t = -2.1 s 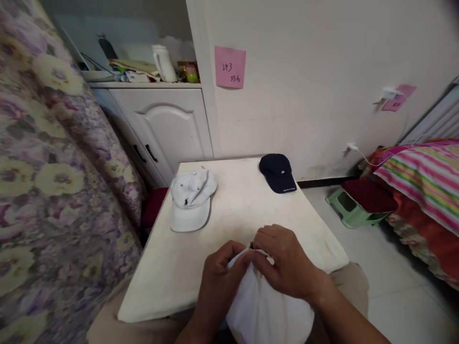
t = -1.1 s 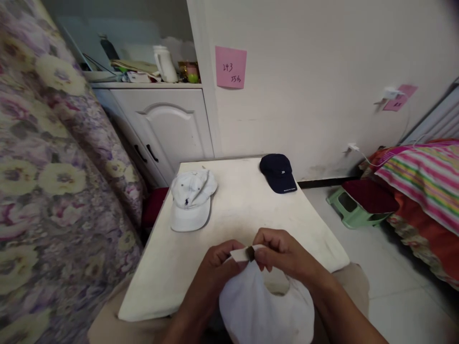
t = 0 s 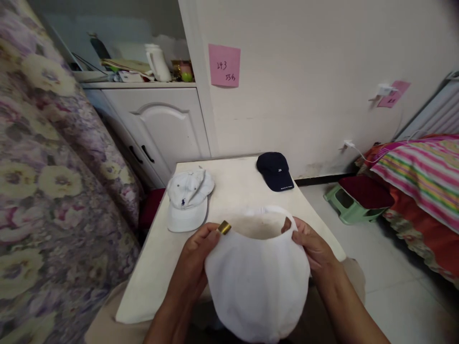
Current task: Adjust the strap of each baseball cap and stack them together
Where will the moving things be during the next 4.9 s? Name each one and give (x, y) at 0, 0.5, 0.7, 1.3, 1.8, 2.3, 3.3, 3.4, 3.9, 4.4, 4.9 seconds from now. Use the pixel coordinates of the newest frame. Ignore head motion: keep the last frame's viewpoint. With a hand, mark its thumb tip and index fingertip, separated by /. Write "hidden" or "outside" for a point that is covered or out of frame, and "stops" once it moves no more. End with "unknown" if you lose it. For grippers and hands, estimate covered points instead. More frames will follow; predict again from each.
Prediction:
white CK baseball cap: (258, 279) (250, 266) (245, 262) (253, 271) (255, 274) (233, 230) (183, 202) (183, 203) (188, 200) stops
left hand: (220, 234)/(222, 233) (220, 232)/(218, 228) (215, 225)/(212, 224) (228, 253)/(231, 250) (244, 302)/(248, 281) (213, 245)/(215, 219) (171, 220)/(169, 213) (171, 222)/(169, 215) (175, 224)/(155, 220) (176, 226)/(165, 219) unknown
right hand: (292, 236)/(285, 230) (280, 223)/(272, 218) (280, 236)/(269, 232) (276, 236)/(271, 232) (277, 237)/(272, 233) (274, 236)/(269, 228) (272, 238)/(269, 233) (272, 238)/(269, 234) (272, 238)/(269, 234) (279, 222)/(279, 219) (288, 186)/(285, 185)

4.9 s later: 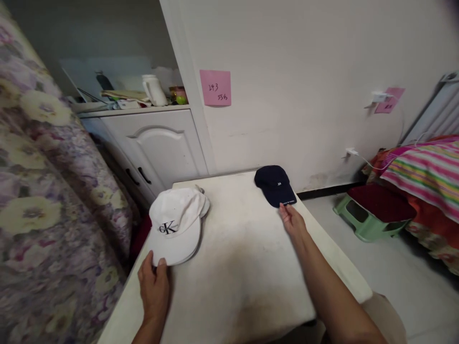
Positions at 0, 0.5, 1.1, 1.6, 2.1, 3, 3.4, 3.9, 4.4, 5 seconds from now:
navy baseball cap: (275, 184) (270, 189) (242, 204) (214, 245) (265, 334) outside outside outside outside outside
right hand: (291, 202)/(288, 200) (284, 205)/(280, 204) (264, 249)/(262, 242) (257, 271)/(252, 262) unknown

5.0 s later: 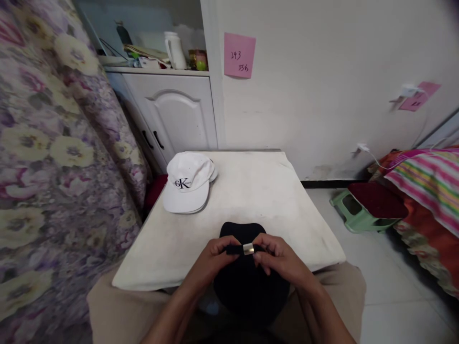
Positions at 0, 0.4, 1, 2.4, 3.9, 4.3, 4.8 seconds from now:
navy baseball cap: (250, 277) (251, 283) (251, 287) (242, 280) (242, 277) (242, 276) (249, 270)
left hand: (242, 255)/(241, 257) (244, 260)/(244, 264) (245, 268)/(245, 272) (235, 260)/(230, 266) (236, 253)/(238, 261) (240, 258)/(238, 268) (233, 249)/(231, 259)
right hand: (252, 256)/(253, 255) (254, 261)/(253, 260) (256, 270)/(256, 269) (249, 248)/(247, 250) (250, 247)/(247, 255) (245, 251)/(250, 260) (276, 237)/(273, 242)

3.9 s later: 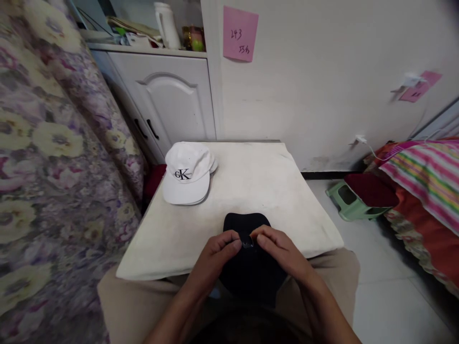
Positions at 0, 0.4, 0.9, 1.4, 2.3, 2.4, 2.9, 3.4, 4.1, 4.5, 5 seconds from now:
navy baseball cap: (250, 264) (250, 263) (257, 257) (259, 262) (248, 266) (248, 259) (244, 246) (244, 251) (251, 247) (243, 248) (196, 135)
left hand: (244, 242)/(245, 249) (248, 246)/(246, 256) (240, 237)/(239, 248) (229, 222)/(231, 224) (215, 215)/(218, 205) (212, 219)/(215, 211) (214, 220)/(214, 212) (212, 216)/(216, 213) (225, 275)/(235, 256) (210, 279)/(218, 251) (169, 165)/(168, 146)
right hand: (257, 235)/(253, 243) (252, 240)/(256, 248) (282, 225)/(278, 231) (301, 248)/(294, 244) (297, 250)/(281, 233) (288, 230)/(278, 218) (286, 230)/(270, 219) (276, 221)/(272, 217) (284, 211)/(282, 207) (290, 209)/(284, 206) (271, 219)/(269, 215)

